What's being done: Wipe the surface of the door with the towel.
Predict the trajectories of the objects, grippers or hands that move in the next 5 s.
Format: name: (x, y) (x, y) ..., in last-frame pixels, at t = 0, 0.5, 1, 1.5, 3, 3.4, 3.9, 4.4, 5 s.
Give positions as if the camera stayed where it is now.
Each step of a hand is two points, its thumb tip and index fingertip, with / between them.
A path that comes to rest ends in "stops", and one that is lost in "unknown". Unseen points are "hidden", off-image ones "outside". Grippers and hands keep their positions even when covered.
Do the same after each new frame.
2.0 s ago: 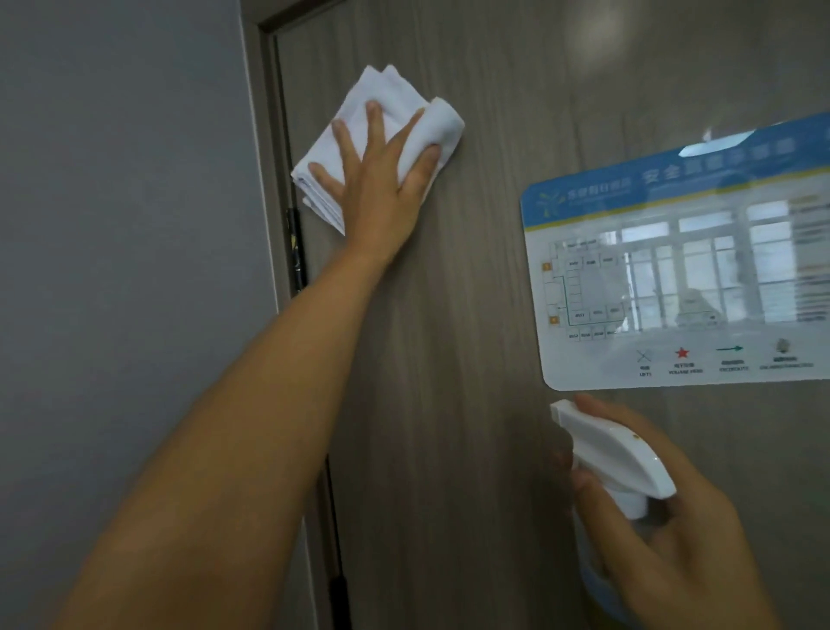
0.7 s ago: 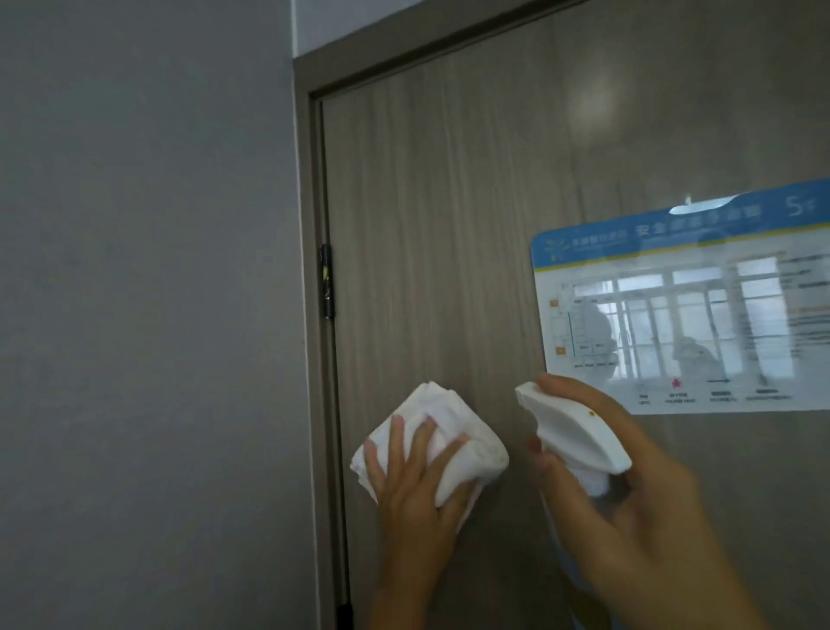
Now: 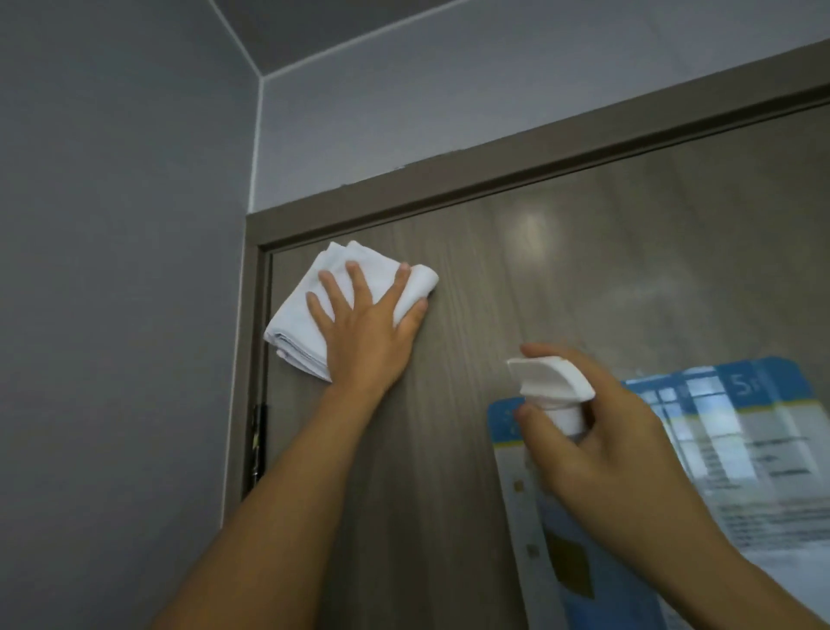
white folded towel: (348, 307) (375, 426) outside outside hidden outside outside outside outside
blue spray bottle with white trigger head: (581, 509) outside outside outside hidden outside outside outside hidden
left hand: (420, 298)/(400, 260) (443, 484)/(442, 423) outside outside unknown
right hand: (524, 410)/(524, 354) (583, 622)/(571, 548) outside outside unknown

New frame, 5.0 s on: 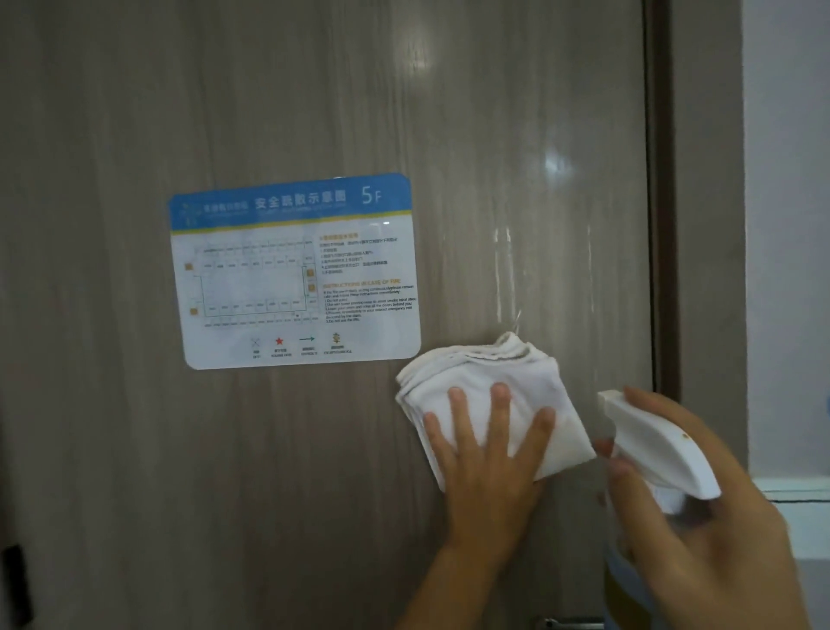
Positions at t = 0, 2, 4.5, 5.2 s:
white folded towel: (493, 408) hidden (579, 522) (562, 283)
blue spray bottle with white trigger head: (651, 533) hidden (747, 591) outside

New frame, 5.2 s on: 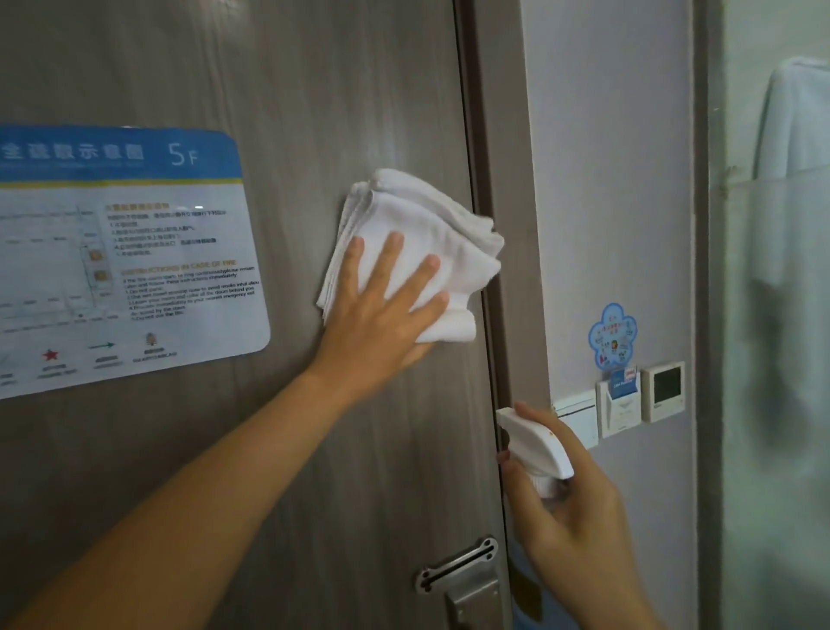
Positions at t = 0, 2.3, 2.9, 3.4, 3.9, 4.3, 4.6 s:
white folded towel: (409, 257) hidden outside outside outside outside outside
blue spray bottle with white trigger head: (538, 533) hidden outside outside outside outside outside

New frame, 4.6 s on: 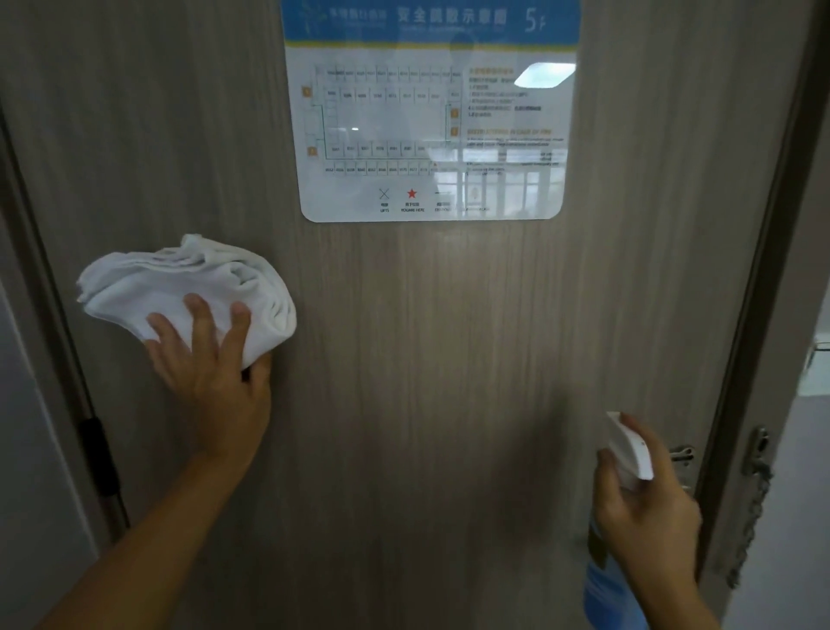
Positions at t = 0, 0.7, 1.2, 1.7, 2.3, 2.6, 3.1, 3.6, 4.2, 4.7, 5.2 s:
white folded towel: (189, 299) (111, 402) (265, 429) (518, 393) (655, 405) (559, 436) (327, 448) (127, 454) (146, 461) (309, 485) (531, 443)
blue spray bottle with white trigger head: (620, 530) (366, 564) (544, 556) (751, 539) (784, 524) (683, 542) (512, 564) (440, 562) (442, 551) (571, 603) (726, 579)
left hand: (258, 341)/(233, 298) (173, 408)/(111, 390) (339, 409)/(295, 387) (588, 395)/(566, 355) (646, 445)/(670, 434) (532, 460)/(554, 454) (314, 500)/(345, 457) (201, 472)/(166, 435) (228, 451)/(180, 417) (361, 444)/(309, 435) (598, 415)/(543, 389)
right hand: (598, 462)/(623, 416) (339, 530)/(349, 465) (517, 498)/(527, 445) (717, 484)/(733, 433) (736, 467)/(752, 426) (656, 489)/(672, 442) (495, 516)/(509, 462) (422, 526)/(440, 468) (428, 502)/(436, 455) (540, 553)/(551, 498) (691, 531)/(716, 489)

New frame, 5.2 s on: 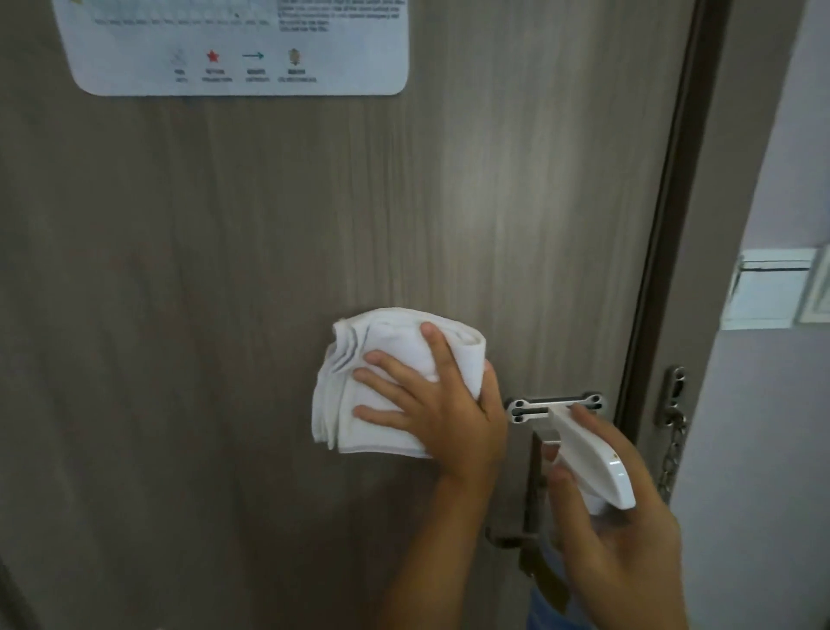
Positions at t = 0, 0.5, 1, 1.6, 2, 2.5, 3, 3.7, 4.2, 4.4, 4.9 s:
white folded towel: (397, 382) (467, 432) (318, 437) (48, 450) outside outside outside outside (236, 533) (355, 503) (430, 487)
blue spray bottle with white trigger head: (573, 533) (562, 531) (401, 554) (223, 572) outside outside outside outside outside outside outside
left hand: (477, 351)/(416, 321) (454, 498)/(490, 449) (308, 498)/(334, 449) (90, 500)/(88, 440) outside (22, 487)/(29, 434) (74, 489)/(45, 439) (64, 510)/outside (305, 511)/(250, 496) (416, 498)/(372, 467) (442, 552)/(474, 501)
right hand: (548, 477)/(576, 424) (538, 489)/(561, 430) (389, 500)/(401, 459) (209, 543)/(212, 495) (77, 621)/(86, 558) (154, 618)/(156, 561) (326, 612)/(340, 547) (432, 599)/(452, 553) (467, 597)/(487, 538) (516, 594)/(547, 545) (551, 628)/(581, 567)

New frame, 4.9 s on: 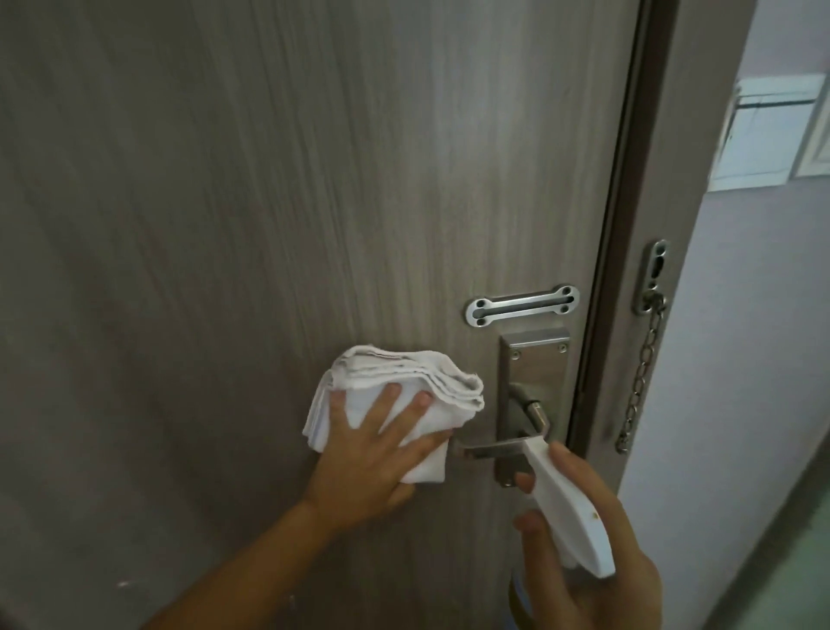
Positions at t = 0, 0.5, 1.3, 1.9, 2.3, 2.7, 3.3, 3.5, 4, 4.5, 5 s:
white folded towel: (393, 409) (432, 432) outside outside (223, 485) (302, 480) (404, 474) (333, 456) (172, 489) outside outside
blue spray bottle with white trigger head: (555, 552) (427, 584) (106, 591) (241, 590) (377, 556) (404, 549) (448, 537) (394, 575) outside outside outside
left hand: (410, 472)/(440, 418) (404, 495)/(426, 467) (57, 565)/(46, 510) (68, 522)/outside (302, 467)/(249, 452) unknown
right hand: (517, 528)/(548, 460) (402, 559)/(408, 496) (106, 542)/(115, 481) (236, 563)/(241, 504) (370, 534)/(374, 465) unknown

